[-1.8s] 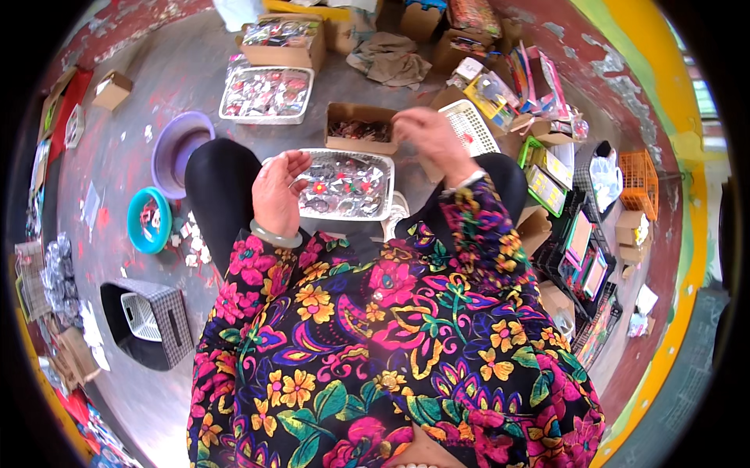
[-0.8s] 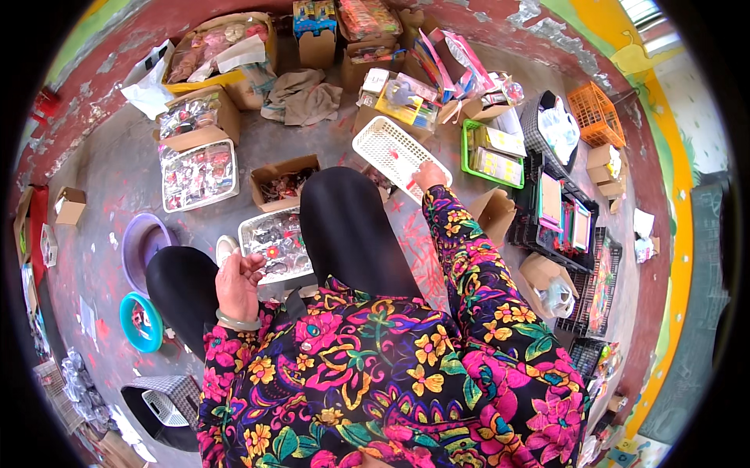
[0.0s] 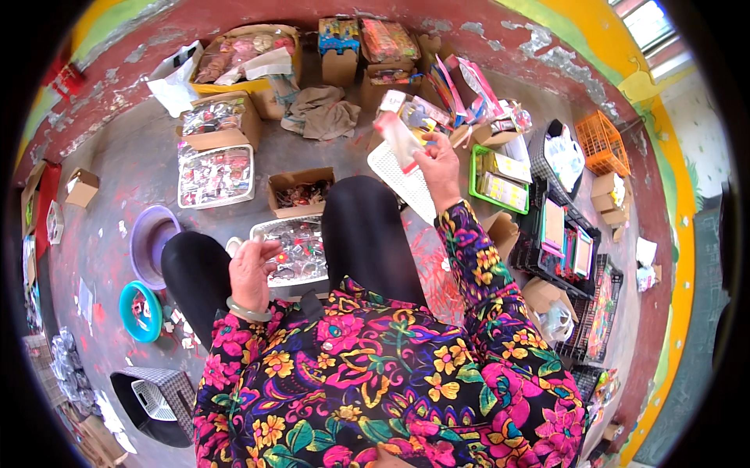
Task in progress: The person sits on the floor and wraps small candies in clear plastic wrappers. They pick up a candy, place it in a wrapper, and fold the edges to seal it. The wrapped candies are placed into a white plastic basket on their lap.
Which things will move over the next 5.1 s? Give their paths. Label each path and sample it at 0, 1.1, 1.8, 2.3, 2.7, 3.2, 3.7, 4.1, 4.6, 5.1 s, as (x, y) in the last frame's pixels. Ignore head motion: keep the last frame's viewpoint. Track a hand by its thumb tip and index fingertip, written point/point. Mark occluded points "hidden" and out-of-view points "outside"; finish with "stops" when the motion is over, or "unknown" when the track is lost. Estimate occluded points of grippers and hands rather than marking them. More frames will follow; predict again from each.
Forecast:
stack of clear plastic bags with red strips: (400, 140) (272, 232) (283, 235) (281, 235) (281, 237) (278, 240) (291, 238) (294, 242) (298, 252) (301, 255)
left hand: (254, 241)/(265, 244) (253, 234)/(265, 220) (278, 241)/(289, 226) (276, 240)/(285, 224) (276, 240)/(283, 225) (275, 240)/(283, 228) (297, 252)/(298, 235) (300, 256)/(301, 234) (302, 258)/(308, 248) (306, 260)/(312, 251)
right hand: (415, 152)/(421, 138) (297, 231)/(297, 225) (281, 233)/(278, 228) (288, 230)/(295, 218) (297, 215)/(300, 219) (290, 241)/(290, 234) (301, 249)/(297, 244) (298, 252)/(298, 248) (301, 249)/(297, 246) (304, 244)/(301, 240)

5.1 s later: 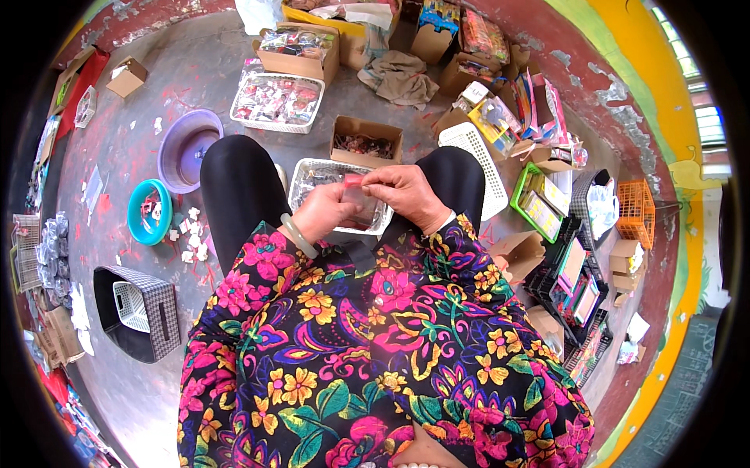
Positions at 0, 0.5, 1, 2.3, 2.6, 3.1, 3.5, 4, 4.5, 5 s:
stack of clear plastic bags with red strips: (356, 199) (358, 199) (360, 198) (350, 190) (337, 164) (496, 145) (476, 151) stops
single clear plastic bag with red strip: hidden hidden hidden (427, 200) hidden hidden hidden (487, 139) (358, 160) (331, 166)
left hand: (361, 206)/(369, 199) (355, 206)/(364, 198) (362, 208)/(370, 197) (358, 193)/(362, 171) (329, 164)/(337, 149) (331, 168)/(346, 164) (334, 175)/(344, 175) (337, 176)/(347, 174) (348, 174)/(361, 164) (318, 162)/(329, 157)
right hand: (369, 188)/(366, 184) (370, 196)/(365, 194) (364, 204)/(362, 201) (433, 133)/(420, 138) (370, 185)/(366, 183) (496, 154)/(496, 150) (482, 180)/(485, 180) (503, 123)/(492, 120) (386, 147)/(376, 143) (353, 195)/(348, 193)

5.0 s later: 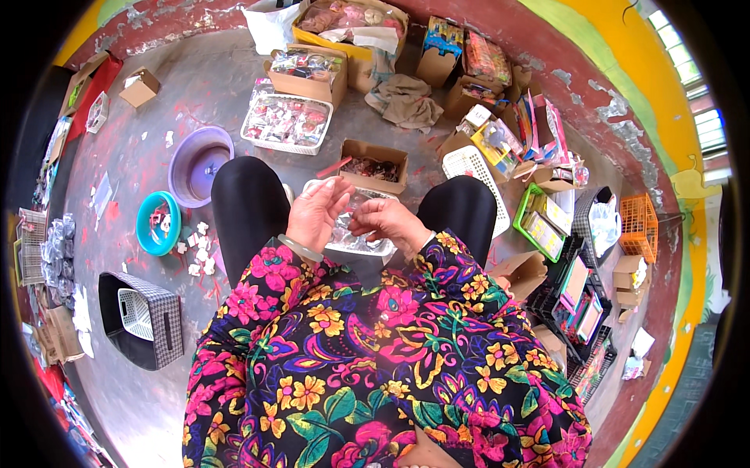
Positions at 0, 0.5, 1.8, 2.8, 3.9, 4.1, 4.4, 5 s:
single clear plastic bag with red strip: (340, 187) (360, 208) (355, 209) (354, 209) (329, 210) (327, 210) (330, 210) (337, 221)
left hand: (327, 183)/(338, 178) (356, 200)/(363, 202) (350, 200)/(358, 198) (350, 199)/(357, 194) (327, 196)/(325, 190) (325, 197)/(326, 192) (325, 197)/(331, 192) (333, 209)/(338, 206)
right hand: (360, 216)/(355, 214) (370, 197)/(368, 196) (368, 206)/(363, 193) (355, 221)/(351, 213) (346, 238)/(341, 229) (350, 236)/(343, 232) (384, 132)/(376, 132) (381, 183)/(376, 181)

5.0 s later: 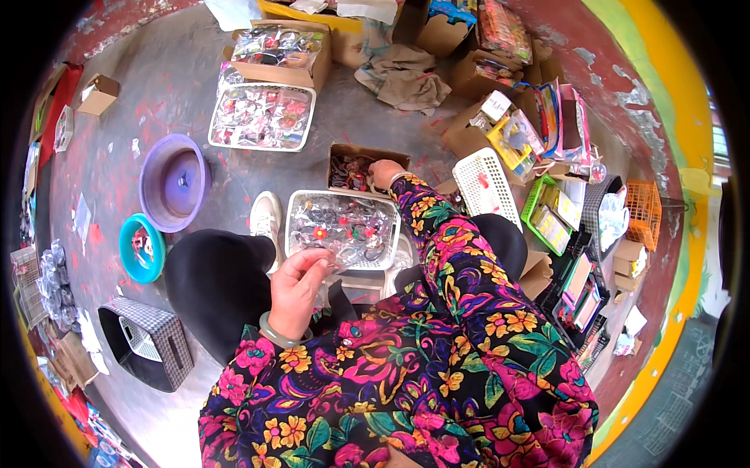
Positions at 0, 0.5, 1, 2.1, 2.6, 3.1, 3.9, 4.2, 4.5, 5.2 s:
single clear plastic bag with red strip: (329, 276) (337, 279) (335, 272) (375, 323) (359, 325) (364, 326) (351, 321) (363, 325) (364, 329) (359, 333)
cream beaded hair tie with ribbon bow: hidden (377, 186) (356, 178) (382, 304) (367, 301) (367, 306) (360, 299) (361, 305) stops
left hand: (323, 262)/(329, 255) (328, 269)/(333, 262) (323, 260)/(333, 254) (389, 308)/(390, 306) (352, 295)/(367, 292) (362, 299)/(371, 300) (344, 293)/(355, 293) (348, 291)/(357, 297) (353, 296)/(359, 304) (348, 300)/(356, 305)
right hand: (378, 178)/(372, 174) (377, 175)/(376, 173) (361, 163)/(358, 158) (383, 293)/(382, 287) (379, 302)/(373, 277) (394, 302)/(391, 296) (405, 279)/(398, 260) (384, 307)/(376, 288) (378, 296)/(365, 284) (379, 297)/(379, 288)

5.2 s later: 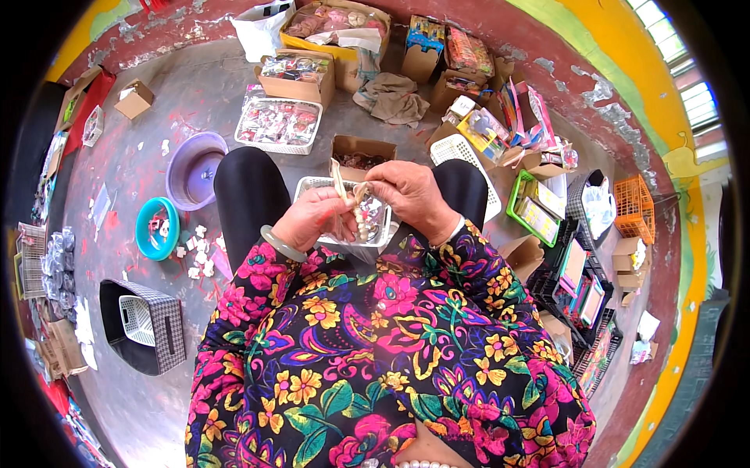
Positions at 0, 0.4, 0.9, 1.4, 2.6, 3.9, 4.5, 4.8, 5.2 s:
single clear plastic bag with red strip: (356, 235) (358, 234) (361, 221) (366, 235) (343, 210) (350, 218) (352, 219) (351, 220) (348, 209)
cream beaded hair tie with ribbon bow: (355, 202) (354, 200) (348, 182) (350, 191) (370, 177) (355, 182) (354, 184) (351, 180) (367, 180)
left hand: (347, 197)/(354, 208) (346, 193)/(353, 202) (354, 193)/(361, 201) (355, 203)/(359, 214) (338, 180)/(349, 184) (346, 192)/(351, 177) (351, 195)/(355, 173) (347, 189)/(351, 173) (327, 171)/(341, 173)
right hand: (371, 187)/(371, 179) (371, 188)/(368, 181) (353, 179)/(356, 162) (354, 188)/(349, 182) (377, 175)/(370, 170) (362, 195)/(355, 178) (359, 193)/(354, 184) (355, 187)/(349, 181) (373, 179)/(369, 171)

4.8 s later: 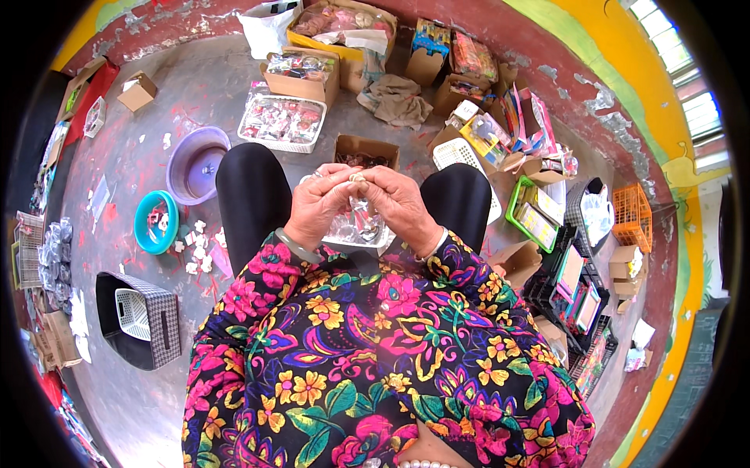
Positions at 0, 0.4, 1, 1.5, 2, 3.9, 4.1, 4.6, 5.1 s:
cream beaded hair tie with ribbon bow: (357, 178) (373, 179) (359, 185) (368, 187) (372, 192) (396, 176) (397, 173) (380, 184) (382, 190)
left hand: (353, 187)/(357, 171) (333, 169)/(346, 172) (347, 174)/(359, 179) (341, 176)/(351, 176) (350, 183)/(354, 188) (357, 195)/(364, 195) (354, 194)/(361, 193) (360, 197)/(366, 191) (366, 205)/(373, 191)
right hand: (361, 186)/(355, 179) (379, 178)/(375, 170) (373, 193)/(366, 186) (365, 194)/(361, 170) (369, 199)/(362, 186) (397, 182)/(394, 167) (399, 178)/(396, 163) (384, 189)/(378, 176) (389, 194)/(381, 187)

